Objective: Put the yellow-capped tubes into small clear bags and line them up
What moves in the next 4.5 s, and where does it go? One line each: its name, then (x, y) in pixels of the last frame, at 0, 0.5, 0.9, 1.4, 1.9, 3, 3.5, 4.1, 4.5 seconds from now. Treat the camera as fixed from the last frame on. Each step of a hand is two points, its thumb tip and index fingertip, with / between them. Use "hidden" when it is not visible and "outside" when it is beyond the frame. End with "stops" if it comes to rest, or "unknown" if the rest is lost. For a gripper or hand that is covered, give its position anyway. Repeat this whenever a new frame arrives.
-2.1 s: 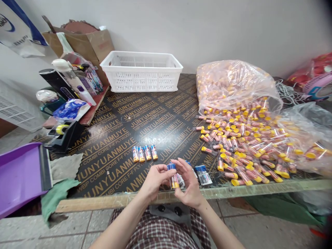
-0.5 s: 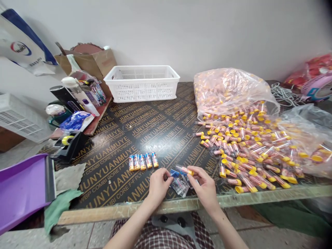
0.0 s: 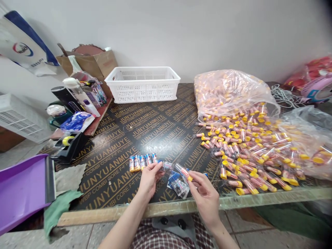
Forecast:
yellow-capped tube: (184, 172) (174, 177) (175, 197) (172, 182) (149, 167) hidden (150, 153) stops
small clear bag with blue print: (167, 166) (166, 170) (173, 189) (171, 176) (148, 163) hidden (150, 151) stops
left hand: (164, 163)/(162, 165) (162, 161)/(164, 166) (177, 182)/(176, 182) (177, 174)/(174, 174) (151, 162)/(148, 162) (159, 156)/(161, 147) (151, 152)/(151, 146) (172, 177)/(168, 180) (171, 179)/(173, 181)
right hand: (190, 183)/(188, 175) (183, 188)/(177, 179) (180, 199)/(183, 170) (177, 190)/(178, 162) (167, 181)/(171, 153) (167, 168)/(163, 153) (177, 151)/(177, 140) (195, 151)/(191, 147) (195, 152)/(190, 148)

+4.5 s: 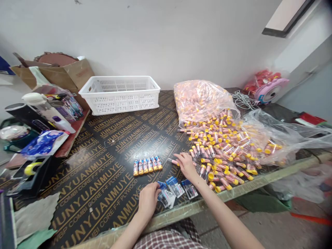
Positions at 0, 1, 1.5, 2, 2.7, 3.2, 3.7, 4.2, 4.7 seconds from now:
yellow-capped tube: (174, 162) (162, 173) (153, 178) (159, 185) (158, 184) (131, 169) stops
yellow-capped tube: hidden hidden hidden hidden hidden hidden (185, 155) (175, 166) (165, 170)
small clear bag with blue print: (163, 189) (146, 169) (147, 172) (157, 181) (156, 180) (131, 166) stops
small clear bag with blue print: hidden hidden hidden hidden hidden hidden (163, 190) (162, 189) (151, 167)
left hand: (158, 189)/(160, 192) (144, 166)/(144, 169) (149, 167)/(148, 165) (163, 179)/(164, 179) (163, 180)/(163, 180) (135, 165)/(130, 166) (164, 191)/(159, 190) (159, 189)/(157, 189) (149, 166)/(147, 168)
right hand: (178, 159)/(174, 155) (170, 179)/(166, 171) (165, 183)/(157, 177) (166, 193)/(163, 168) (164, 194)/(162, 169) (180, 158)/(184, 151) (186, 155)/(184, 150) (177, 168)/(178, 164) (171, 178)/(168, 171)

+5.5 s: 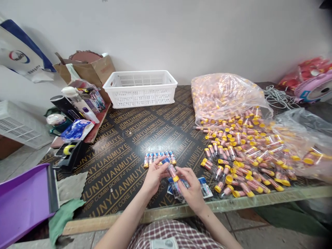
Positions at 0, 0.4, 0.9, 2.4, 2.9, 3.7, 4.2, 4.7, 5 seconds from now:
yellow-capped tube: (173, 172) (176, 180) (176, 181) (142, 160) stops
yellow-capped tube: hidden hidden hidden (204, 162) (190, 166) (174, 171) (172, 174) (177, 180) (176, 180)
small clear bag with blue print: (170, 167) (175, 176) (175, 177) (142, 159) stops
small clear bag with blue print: hidden hidden hidden (174, 181) (172, 176) (164, 164) (166, 165) (176, 176) (175, 176)
left hand: (169, 163)/(169, 158) (178, 175)/(178, 176) (179, 176)/(177, 177) (173, 182)/(172, 184) (170, 173)/(165, 170) (161, 159)/(161, 164) (171, 166)/(169, 167) (178, 176)/(180, 178) (178, 177)/(179, 178)
right hand: (180, 179)/(176, 167) (180, 192)/(178, 165) (180, 192)/(181, 165) (202, 163)/(204, 162) (192, 169)/(194, 164) (181, 180)/(179, 174) (180, 181)/(176, 171) (181, 192)/(177, 166) (181, 193)/(177, 166)

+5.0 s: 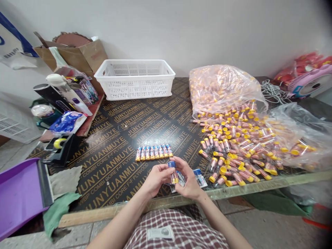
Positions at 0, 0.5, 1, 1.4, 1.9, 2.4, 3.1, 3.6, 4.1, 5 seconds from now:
yellow-capped tube: (173, 172) (173, 173) (133, 153) stops
yellow-capped tube: hidden hidden hidden hidden (199, 152) (183, 159) (177, 160) (168, 163) (173, 172) (173, 172)
small clear bag with blue print: (172, 168) (172, 168) (132, 151) stops
small clear bag with blue print: hidden hidden hidden hidden (172, 175) (173, 173) (160, 156) (162, 157) (172, 168) (172, 168)
left hand: (175, 169)/(176, 170) (175, 169)/(176, 170) (137, 150)/(132, 153) (135, 147)/(135, 153) (169, 176)/(169, 178) (169, 173)/(166, 174) (156, 153)/(156, 157) (161, 154)/(160, 154) (176, 169)/(176, 167) (176, 170)/(176, 168)
right hand: (177, 184)/(175, 159) (176, 183)/(176, 158) (195, 153)/(198, 145) (201, 154)/(201, 150) (199, 152)/(196, 147) (187, 162)/(187, 158) (183, 169)/(181, 163) (177, 171)/(171, 167) (177, 180)/(175, 157) (175, 181)/(176, 157)

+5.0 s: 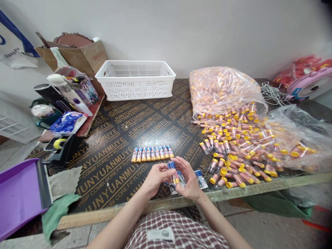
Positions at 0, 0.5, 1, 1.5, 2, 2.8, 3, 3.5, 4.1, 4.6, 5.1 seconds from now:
yellow-capped tube: (174, 173) (128, 154) stops
yellow-capped tube: hidden hidden hidden hidden (201, 146) (174, 164) (172, 165) (172, 164) (173, 163) (167, 166) (171, 175)
small clear bag with blue print: (173, 169) (128, 152) stops
small clear bag with blue print: hidden hidden hidden (172, 176) (168, 170) (159, 157) (160, 158) (158, 157) (158, 157) (162, 161) (170, 170)
left hand: (177, 171)/(177, 169) (133, 152)/(127, 154) (162, 167)/(159, 169) (168, 176)/(170, 176) (167, 166)/(162, 165) (155, 153)/(155, 157) (155, 153)/(155, 157) (154, 153)/(153, 156) (154, 154)/(154, 158) (157, 155)/(157, 158) (172, 168)/(173, 169)
right hand: (175, 182)/(177, 158) (196, 149)/(197, 144) (197, 149)/(198, 144) (200, 148)/(200, 143) (198, 149)/(199, 138) (180, 172)/(177, 163) (177, 173)/(173, 165) (178, 173)/(174, 164) (179, 172)/(175, 164) (174, 176)/(169, 168) (176, 183)/(172, 159)

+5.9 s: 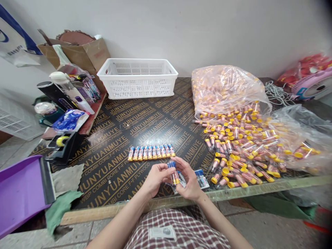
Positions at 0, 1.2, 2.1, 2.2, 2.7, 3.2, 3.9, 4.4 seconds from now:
yellow-capped tube: (174, 174) (135, 153) stops
yellow-capped tube: hidden hidden (192, 155) (189, 156) (176, 159) (170, 162) (171, 173) (172, 173)
small clear bag with blue print: (173, 169) (135, 151) stops
small clear bag with blue print: hidden hidden (171, 174) (172, 174) (160, 154) (160, 156) (170, 168) (171, 169)
left hand: (176, 170)/(177, 171) (134, 147)/(133, 151) (168, 176)/(168, 177) (168, 175)/(166, 175) (158, 154)/(156, 155) (155, 151)/(156, 156) (173, 169)/(175, 169) (175, 170)/(176, 170)
right hand: (178, 183)/(175, 159) (194, 146)/(194, 139) (191, 155)/(191, 153) (189, 157)/(188, 154) (182, 167)/(180, 159) (177, 170)/(172, 163) (176, 182)/(172, 158) (176, 183)/(175, 158)

